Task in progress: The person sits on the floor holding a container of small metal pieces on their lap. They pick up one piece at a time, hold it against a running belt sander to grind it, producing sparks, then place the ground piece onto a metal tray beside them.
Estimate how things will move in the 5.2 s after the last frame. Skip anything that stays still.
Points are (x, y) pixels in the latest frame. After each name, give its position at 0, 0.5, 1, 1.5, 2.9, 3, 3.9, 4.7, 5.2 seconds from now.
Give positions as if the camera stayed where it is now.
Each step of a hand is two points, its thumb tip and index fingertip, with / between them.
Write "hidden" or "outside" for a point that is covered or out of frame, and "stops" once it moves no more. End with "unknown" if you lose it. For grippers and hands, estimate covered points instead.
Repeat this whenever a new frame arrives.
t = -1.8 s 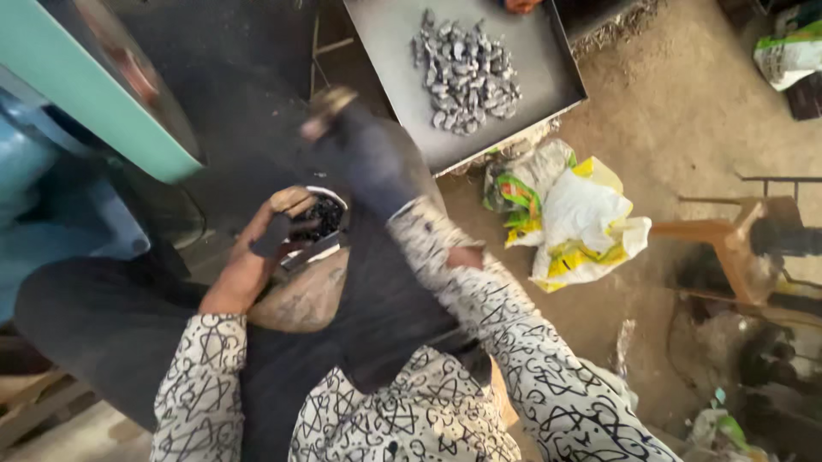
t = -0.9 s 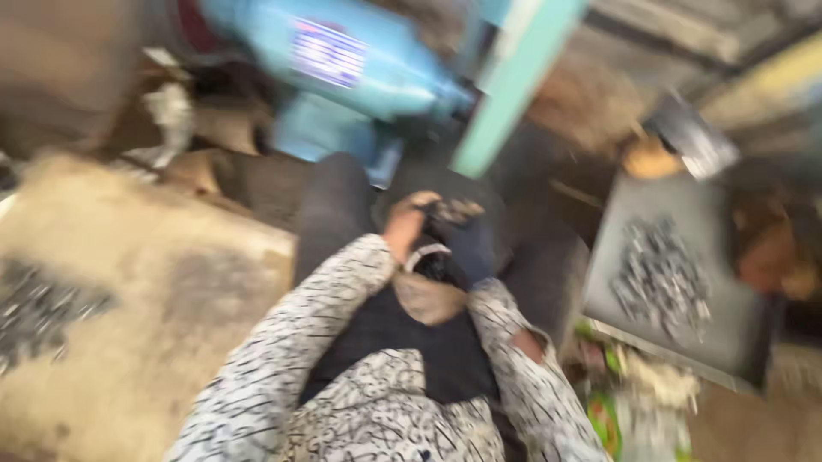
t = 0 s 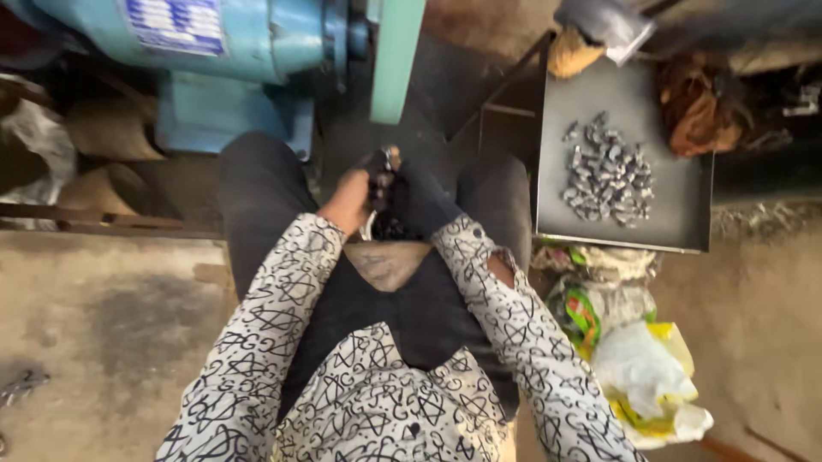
small metal piece: (388, 154) (393, 142) (387, 163) (406, 160) (399, 152) (404, 180) hidden hidden hidden
small metal piece: hidden hidden hidden hidden hidden hidden (375, 173) (391, 157) (407, 137)
left hand: (383, 157)/(394, 161) (384, 147)/(396, 141) (371, 167)/(378, 150) (403, 162)/(407, 145) (389, 177)/(397, 154) (389, 198)/(401, 168) (368, 158)/(374, 153) (377, 165)/(387, 159) (398, 169)/(406, 142)
right hand: (393, 151)/(387, 161) (395, 141)/(386, 144) (392, 164)/(388, 164) (412, 152)/(403, 158) (412, 167)/(412, 157) (451, 156)/(457, 142) (384, 177)/(376, 184) (391, 175)/(398, 157) (421, 139)/(413, 144)

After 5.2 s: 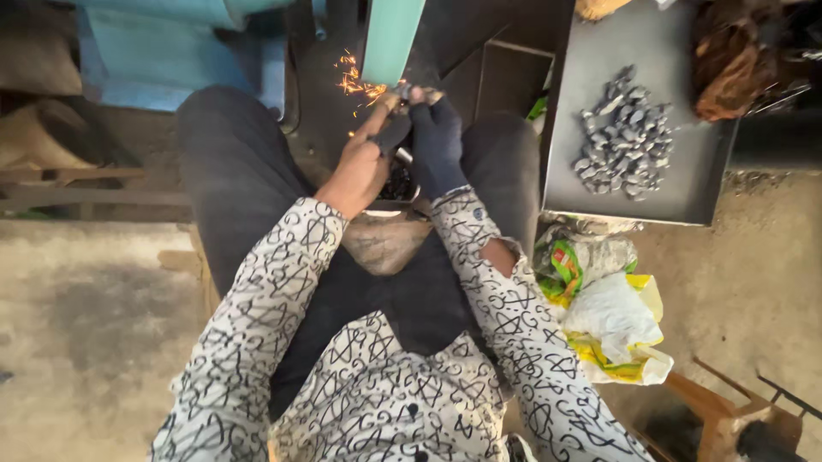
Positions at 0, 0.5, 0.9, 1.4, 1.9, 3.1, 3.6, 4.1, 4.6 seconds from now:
small metal piece: (402, 91) (382, 126) (411, 96) (381, 97) hidden hidden hidden hidden hidden
small metal piece: hidden hidden hidden hidden (573, 104) (385, 97) (384, 104) (391, 129) (401, 89)
left hand: (392, 132)/(401, 98) (364, 122)/(373, 104) (384, 138)/(393, 105) (377, 113)/(385, 101) (380, 188)/(398, 157) (374, 113)/(390, 97) (368, 122)/(376, 102) (379, 126)/(385, 108) (381, 116)/(393, 98)
right hand: (418, 95)/(409, 98) (383, 137)/(393, 118) (419, 103)/(413, 106) (385, 123)/(383, 120) (570, 109)/(575, 89) (393, 101)/(380, 113) (397, 109)/(390, 111) (401, 124)/(394, 128) (414, 91)/(406, 97)

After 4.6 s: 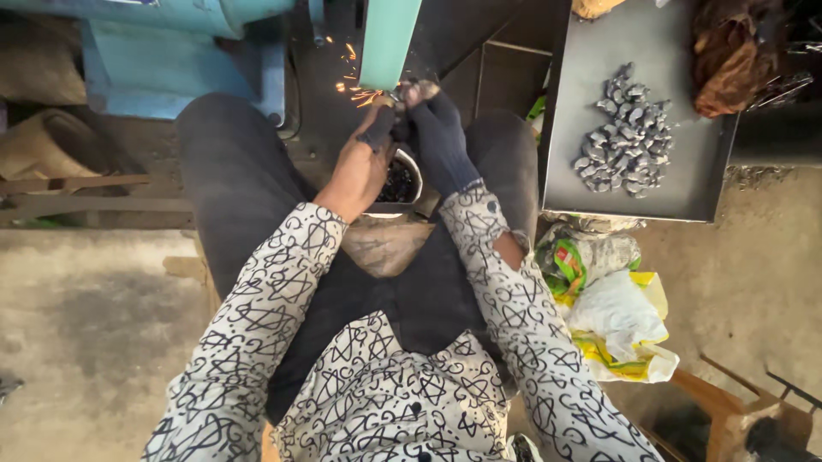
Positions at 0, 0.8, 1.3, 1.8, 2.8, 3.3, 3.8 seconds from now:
small metal piece: (399, 92) (386, 126) hidden hidden hidden hidden hidden
small metal piece: hidden hidden (595, 56) (363, 143) (373, 128) (394, 124) (398, 91)
left hand: (380, 120)/(391, 102) (384, 144)/(386, 120) (373, 189)/(392, 159) (348, 129)/(354, 120) (354, 129)/(364, 106) (382, 132)/(390, 107) (376, 115)/(388, 100)
right hand: (412, 95)/(404, 101) (422, 127)/(428, 113) (566, 63)/(595, 42) (374, 146)/(367, 138) (386, 127)/(380, 129) (405, 117)/(393, 128) (408, 90)/(400, 93)

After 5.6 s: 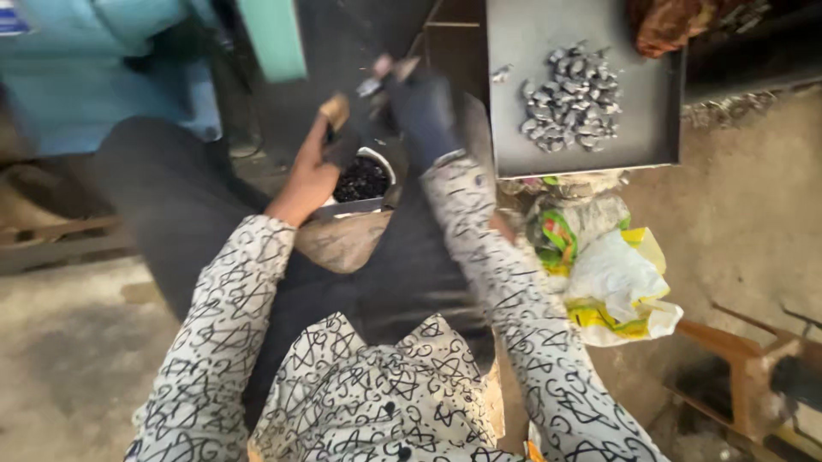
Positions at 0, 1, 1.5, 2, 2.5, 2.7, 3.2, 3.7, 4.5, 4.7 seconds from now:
small metal piece: (370, 87) (315, 98) (324, 119) (332, 89) (317, 126) (328, 86) (309, 94) hidden hidden hidden
small metal piece: (501, 73) (501, 73) (501, 73) (501, 73) (501, 73) (501, 73) (501, 73) (496, 42) (309, 148) (311, 100)
left hand: (334, 160)/(336, 113) (307, 121)/(313, 97) (300, 130)/(312, 121) (317, 123)/(323, 93) (301, 124)/(306, 105) (312, 121)/(317, 97) (309, 118)/(314, 98) (350, 178)/(356, 133) (298, 129)/(304, 113) (299, 115)/(314, 104)
right hand: (398, 75)/(400, 76) (325, 99)/(320, 111) (324, 139)/(325, 127) (344, 88)/(337, 94) (315, 132)/(322, 114) (336, 88)/(334, 89) (324, 120)/(321, 126) (475, 71)/(481, 49) (315, 142)/(308, 146) (326, 113)/(319, 127)

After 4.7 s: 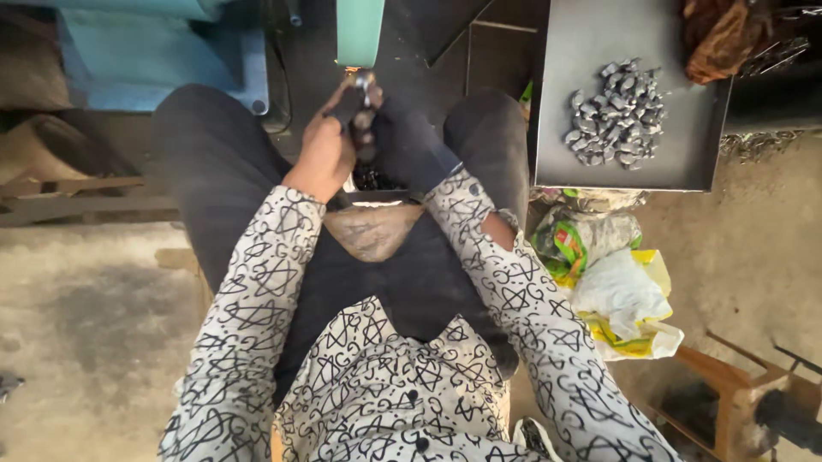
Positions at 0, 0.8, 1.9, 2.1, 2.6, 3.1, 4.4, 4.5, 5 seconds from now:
small metal piece: (363, 85) (367, 90) (385, 97) (365, 83) (388, 130) hidden hidden hidden hidden
small metal piece: hidden hidden hidden hidden hidden (433, 80) (360, 119) (368, 95) (377, 114)
left hand: (348, 98)/(363, 88) (344, 104)/(350, 85) (370, 115)/(377, 84) (361, 106)/(369, 86) (365, 149)/(380, 107) (363, 138)/(372, 103) (334, 127)/(338, 92) (341, 111)/(344, 89) (364, 110)/(369, 95)
right hand: (374, 99)/(366, 113) (377, 93)/(371, 98) (393, 102)/(389, 105) (373, 110)/(369, 118) (457, 110)/(472, 85) (450, 79)/(448, 66) (366, 121)/(364, 126) (379, 97)/(372, 103) (382, 104)/(371, 120)

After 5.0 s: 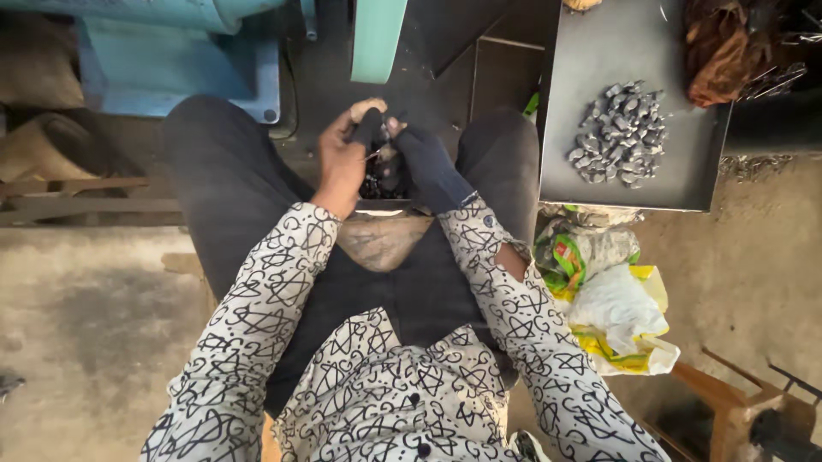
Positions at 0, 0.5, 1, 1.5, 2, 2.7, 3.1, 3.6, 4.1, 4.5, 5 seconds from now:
small metal piece: (385, 127) (392, 82) (369, 96) (388, 153) hidden hidden hidden hidden hidden hidden hidden
small metal piece: hidden hidden hidden hidden (576, 70) (357, 140) (376, 96) (374, 126) (399, 94) (378, 118) (381, 121)
left hand: (373, 122)/(378, 108) (372, 112)/(385, 92) (358, 120)/(371, 99) (367, 164)/(381, 129) (371, 189)/(390, 158) (346, 123)/(352, 111) (362, 121)/(377, 103) (354, 127)/(366, 118) (383, 136)/(389, 94) (362, 124)/(370, 103) (373, 142)/(382, 102)
right hand: (391, 117)/(379, 132) (402, 86)/(393, 91) (375, 116)/(367, 123) (484, 101)/(497, 76) (575, 81)/(602, 69) (365, 139)/(356, 149) (386, 97)/(375, 103) (373, 137)/(374, 128) (406, 98)/(399, 103) (381, 117)/(385, 108) (393, 127)/(391, 127)

